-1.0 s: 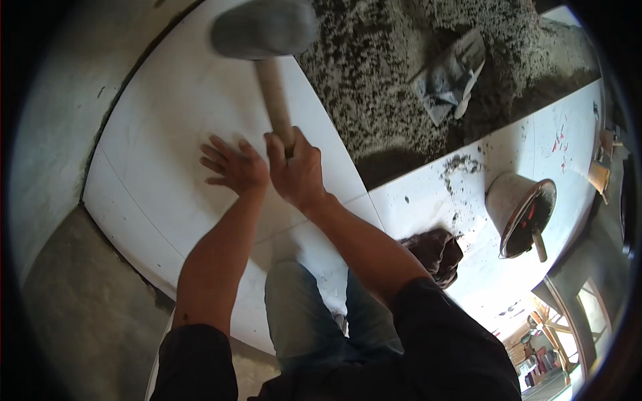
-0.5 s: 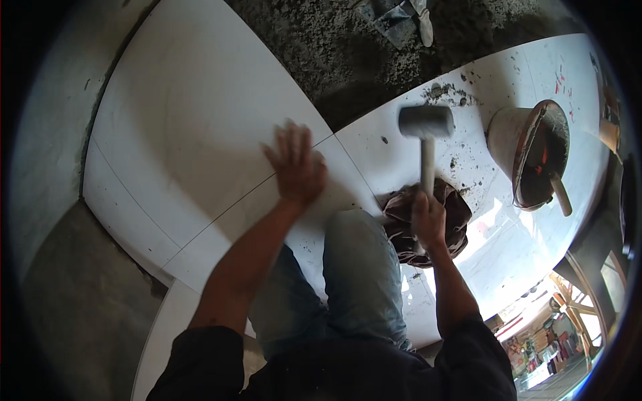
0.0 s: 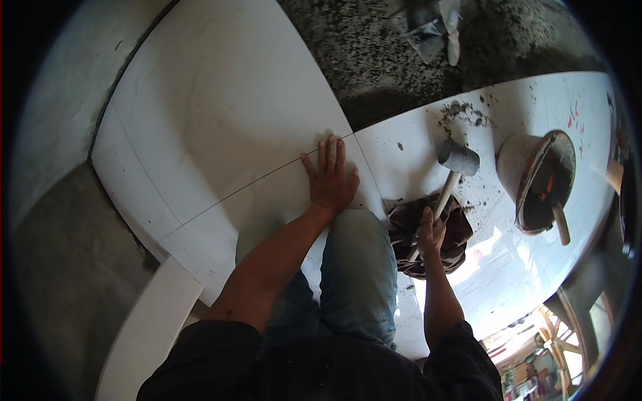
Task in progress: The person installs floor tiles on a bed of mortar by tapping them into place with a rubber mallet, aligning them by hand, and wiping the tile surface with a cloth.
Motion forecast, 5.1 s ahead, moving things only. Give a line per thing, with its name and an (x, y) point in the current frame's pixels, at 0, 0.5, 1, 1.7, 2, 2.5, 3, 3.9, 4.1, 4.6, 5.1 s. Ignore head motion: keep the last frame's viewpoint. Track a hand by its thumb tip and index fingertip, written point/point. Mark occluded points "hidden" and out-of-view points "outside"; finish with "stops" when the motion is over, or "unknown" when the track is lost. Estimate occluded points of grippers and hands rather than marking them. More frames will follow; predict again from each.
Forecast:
rubber mallet with wooden handle: (450, 182) (446, 148) (322, 21) (288, 69) (433, 137) (438, 146) (437, 147) (443, 143) (446, 143) (452, 139) (457, 139)
left hand: (356, 172)/(341, 142) (324, 156)/(318, 124) (320, 152)/(295, 111) (322, 151)/(294, 111) (353, 176)/(344, 144) (365, 177)/(359, 147) unknown
right hand: (429, 208)/(423, 224) (430, 168)/(424, 181) (296, 71)/(317, 78) (307, 91)/(332, 100) (417, 151)/(418, 169) (419, 162)/(421, 183) (418, 164)/(420, 183) (426, 161)/(427, 179) (429, 161)/(429, 177) (434, 154)/(433, 166) (441, 156)/(441, 176)

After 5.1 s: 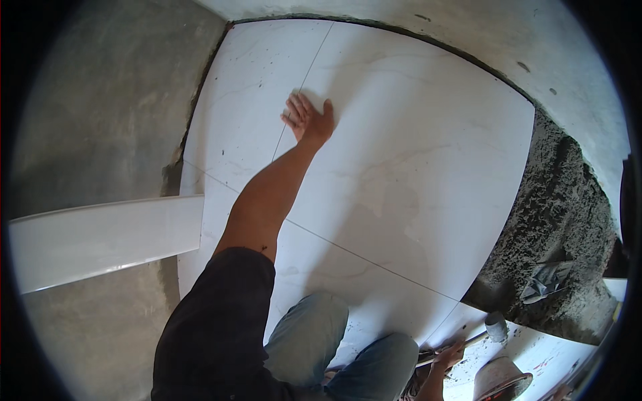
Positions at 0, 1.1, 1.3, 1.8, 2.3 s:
rubber mallet with wooden handle: (481, 336) (481, 330) (483, 325) (482, 341) (467, 379)
left hand: (323, 109)/(292, 102) (436, 383)/(454, 363) (347, 369)/(348, 341) (287, 396)/(278, 372) (104, 303)/(105, 292)
right hand: (465, 338)/(452, 346) (457, 336)/(458, 339) (463, 329)/(457, 334) (462, 343)/(463, 342) (456, 363)/(465, 367)

